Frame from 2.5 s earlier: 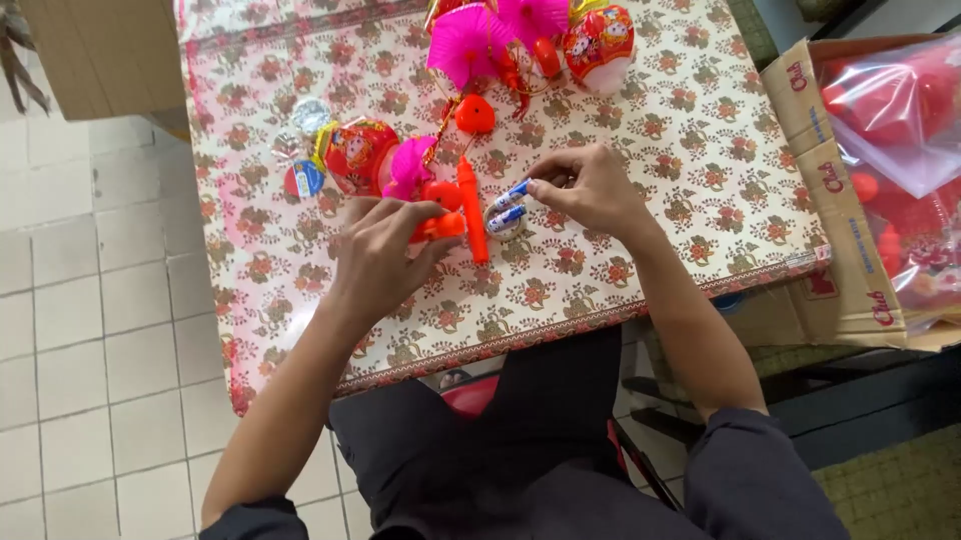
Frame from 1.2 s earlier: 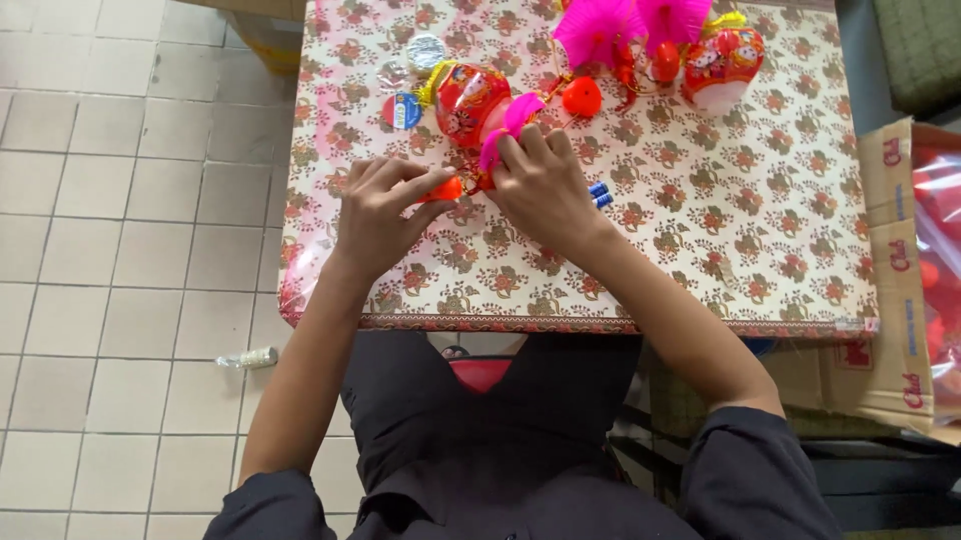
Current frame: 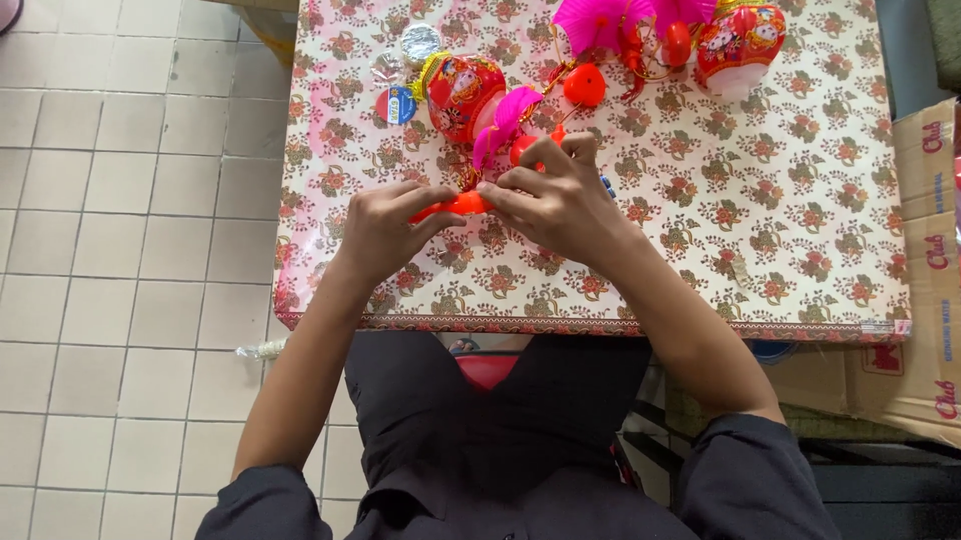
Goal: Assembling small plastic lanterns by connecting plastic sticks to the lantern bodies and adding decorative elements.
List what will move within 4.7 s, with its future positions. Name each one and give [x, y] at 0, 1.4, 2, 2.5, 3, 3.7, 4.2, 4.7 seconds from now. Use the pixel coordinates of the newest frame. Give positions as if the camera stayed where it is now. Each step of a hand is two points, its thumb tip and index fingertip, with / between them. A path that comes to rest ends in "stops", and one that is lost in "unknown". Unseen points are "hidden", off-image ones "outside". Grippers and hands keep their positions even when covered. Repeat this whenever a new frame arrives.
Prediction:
orange plastic handle stick: [447, 207] [451, 210] [453, 215] [436, 231] [448, 213] [444, 184] stops
left hand: [462, 216]/[456, 199] [449, 207]/[454, 205] [441, 217]/[452, 215] [432, 202]/[435, 242] [460, 236]/[456, 202] [405, 189]/[400, 161] [400, 196]/[366, 132] [392, 188]/[386, 161]
right hand: [489, 202]/[486, 193] [477, 221]/[487, 197] [475, 224]/[474, 203] [477, 225]/[488, 235] [479, 216]/[489, 197] [495, 192]/[504, 170] [495, 193]/[506, 179] [497, 189]/[508, 170]

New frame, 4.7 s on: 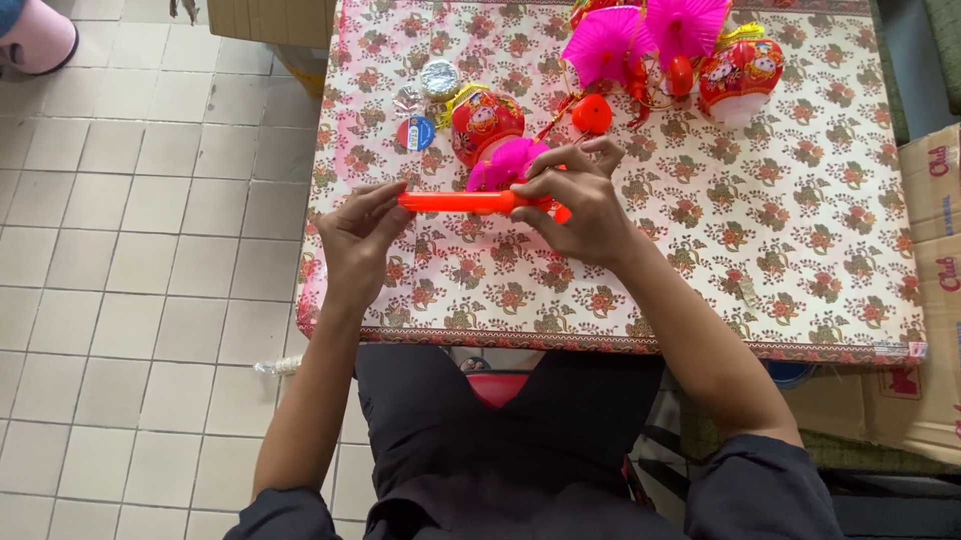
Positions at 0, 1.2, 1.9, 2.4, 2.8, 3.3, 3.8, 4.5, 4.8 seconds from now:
red lantern with pink umbrella top: [486, 126] [486, 126] [486, 126] [486, 126] [486, 126] [486, 126] [519, 115] [517, 110] [497, 91]
orange plastic handle stick: [466, 202] [472, 217] [481, 222] [453, 242] [444, 245] [454, 241] stops
white tissue: hidden hidden hidden hidden hidden [699, 115] [606, 106] [543, 48] [511, 114]
red lantern body with white neck: [740, 78] [740, 78] [740, 78] [752, 69] [752, 86] [773, 81] stops
left hand: [410, 207]/[405, 182] [439, 229]/[436, 210] [477, 236]/[489, 212] [457, 249]/[465, 231] [447, 249]/[448, 236] [454, 190]/[441, 180] [516, 100]/[493, 81] [521, 123]/[506, 61] [463, 90]/[471, 50]
right hand: [507, 207]/[517, 190] [506, 214]/[519, 195] [688, 149]/[682, 144] [675, 118]/[685, 141] [671, 118]/[679, 119] [766, 77]/[752, 92] [668, 80]/[646, 83] [564, 109]/[563, 49] [553, 152]/[527, 94]

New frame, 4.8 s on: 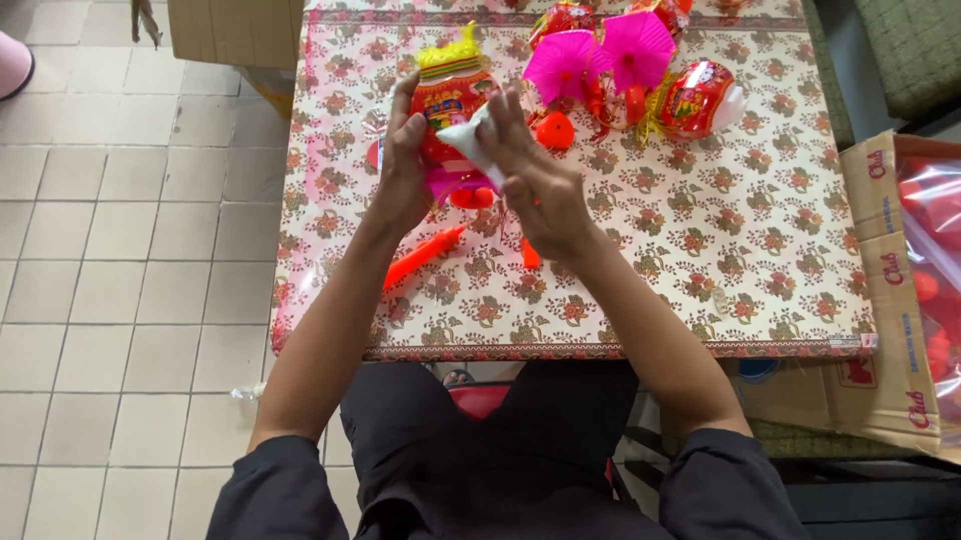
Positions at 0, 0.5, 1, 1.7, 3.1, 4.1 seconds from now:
red lantern with pink umbrella top: [455, 117] [470, 127] [467, 129] [479, 121] [495, 129] [464, 109]
white tissue: [470, 138] [474, 147] [486, 130] [509, 93] [545, 79] [611, 101]
left hand: [424, 115]/[432, 75] [463, 126]/[470, 97] [428, 112]/[440, 78] [485, 142]/[465, 75] [515, 158]/[472, 108] [489, 144]/[438, 69]
right hand: [511, 173]/[485, 118] [503, 167]/[499, 133] [528, 161]/[497, 124] [522, 139]/[522, 107] [563, 129]/[520, 130] [633, 110]/[636, 96]

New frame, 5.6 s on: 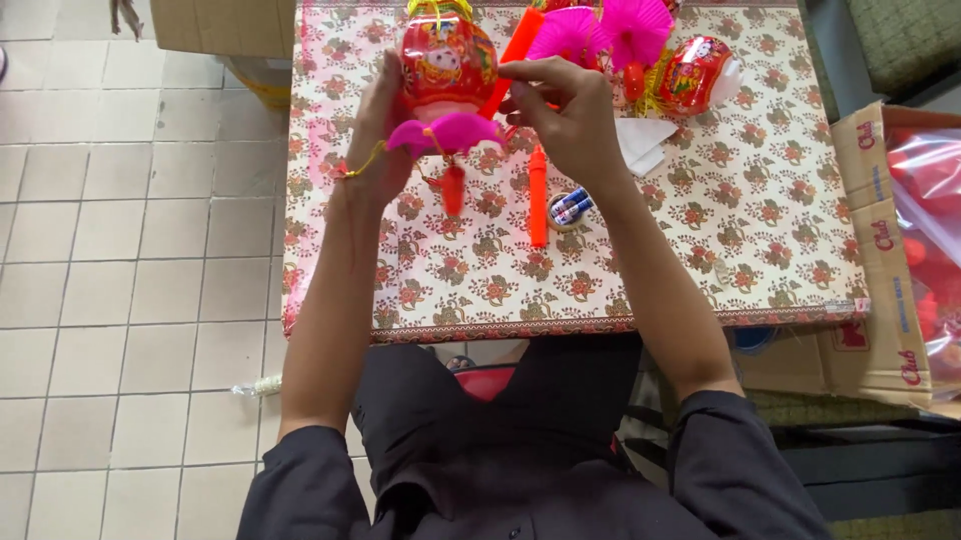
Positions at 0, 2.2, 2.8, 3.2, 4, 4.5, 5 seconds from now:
red lantern with pink umbrella top: [446, 66] outside outside outside outside stops
orange plastic handle stick: [510, 63] outside outside outside outside stops
red lantern with pink umbrella top: [565, 18] [565, 18] [565, 18] [565, 18] [560, 16] [503, 12] [403, 122]
left hand: [391, 59]/[449, 58] outside outside outside outside outside [383, 148]/[372, 98]
right hand: [511, 88]/[498, 69] outside outside outside outside outside [460, 87]/[476, 61]

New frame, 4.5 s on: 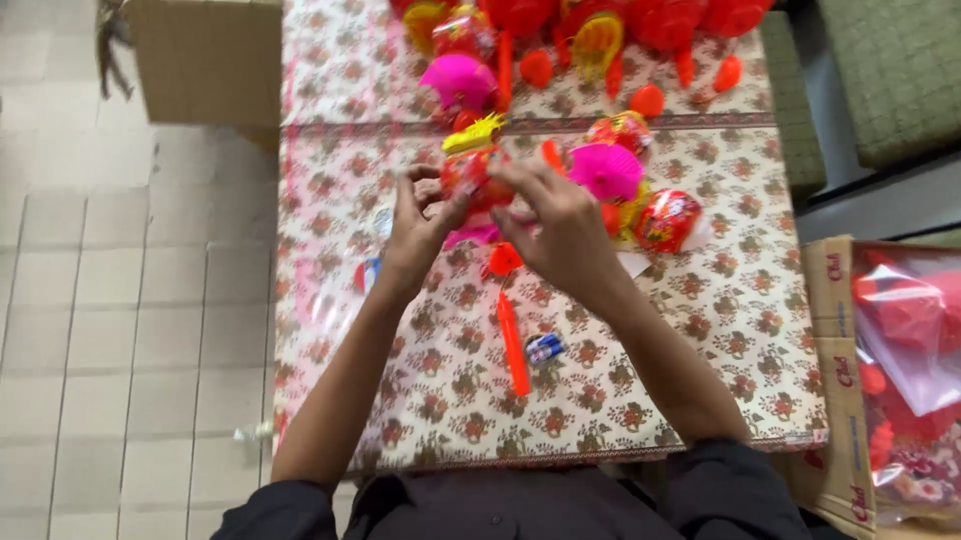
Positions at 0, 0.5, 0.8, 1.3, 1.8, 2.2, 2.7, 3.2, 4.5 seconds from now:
red lantern with pink umbrella top: [476, 180] [377, 305] [377, 341] [395, 368] [336, 346] [335, 345] [333, 331] [317, 341] [317, 341]
orange plastic handle stick: [512, 345] [512, 345] [512, 345] [512, 345] [489, 354] [507, 332] [521, 326] [506, 336] [502, 330]
left hand: [469, 193]/[443, 165] [357, 368]/[349, 293] [382, 404]/[347, 336] [426, 415]/[381, 364] [362, 392]/[314, 346] [368, 393]/[306, 332] [387, 396]/[310, 328] [481, 347]/[479, 330] [478, 346]/[475, 327]
right hand: [491, 211]/[482, 178] [422, 348]/[438, 317] [431, 352]/[447, 322] [444, 360]/[436, 319] [498, 375]/[494, 358] [508, 343]/[502, 332] [520, 336]/[516, 325] [505, 344]/[502, 322] [527, 336]/[521, 316]

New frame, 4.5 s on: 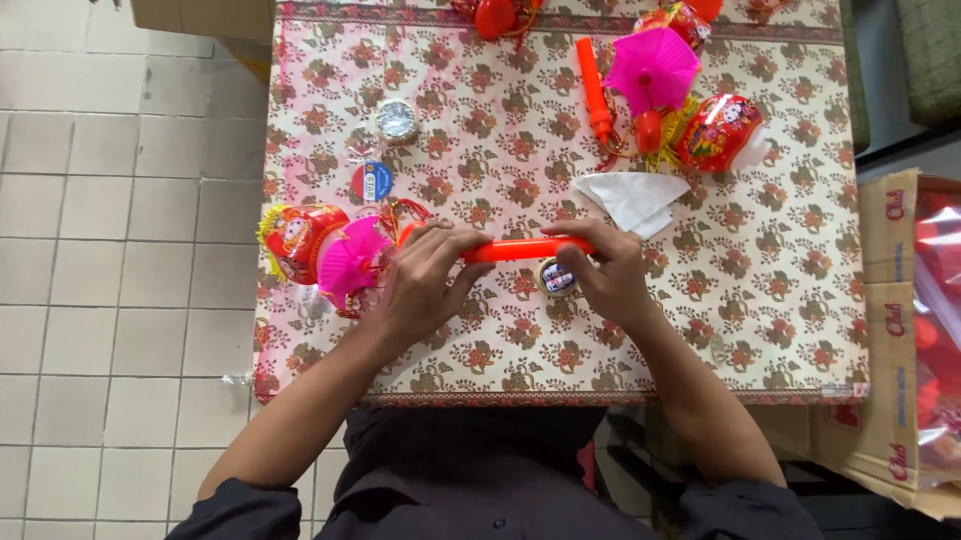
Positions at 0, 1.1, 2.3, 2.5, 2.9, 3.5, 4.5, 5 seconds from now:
orange plastic handle stick: [522, 249] [523, 242] [547, 245] [556, 242] [556, 244] [435, 230] [505, 261] [511, 278]
orange handle cap: [467, 253] [467, 246] [464, 240] [477, 252] [482, 264] [483, 275] hidden hidden
blue and white battery: [557, 272] [557, 272] [557, 272] [557, 272] [557, 272] [557, 272] [561, 225] [561, 306]
left hand: [495, 262]/[492, 238] [487, 256]/[486, 231] [483, 250]/[482, 227] [492, 258]/[490, 237] [521, 275]/[511, 217] [425, 235]/[451, 204] [502, 260]/[510, 233] [506, 275]/[521, 251]
right hand: [553, 251]/[546, 231] [564, 246]/[554, 221] [557, 242]/[560, 225] [563, 243]/[566, 221] [579, 237]/[563, 222] [569, 249]/[571, 233] [559, 232]/[579, 226] [563, 323]/[578, 332]

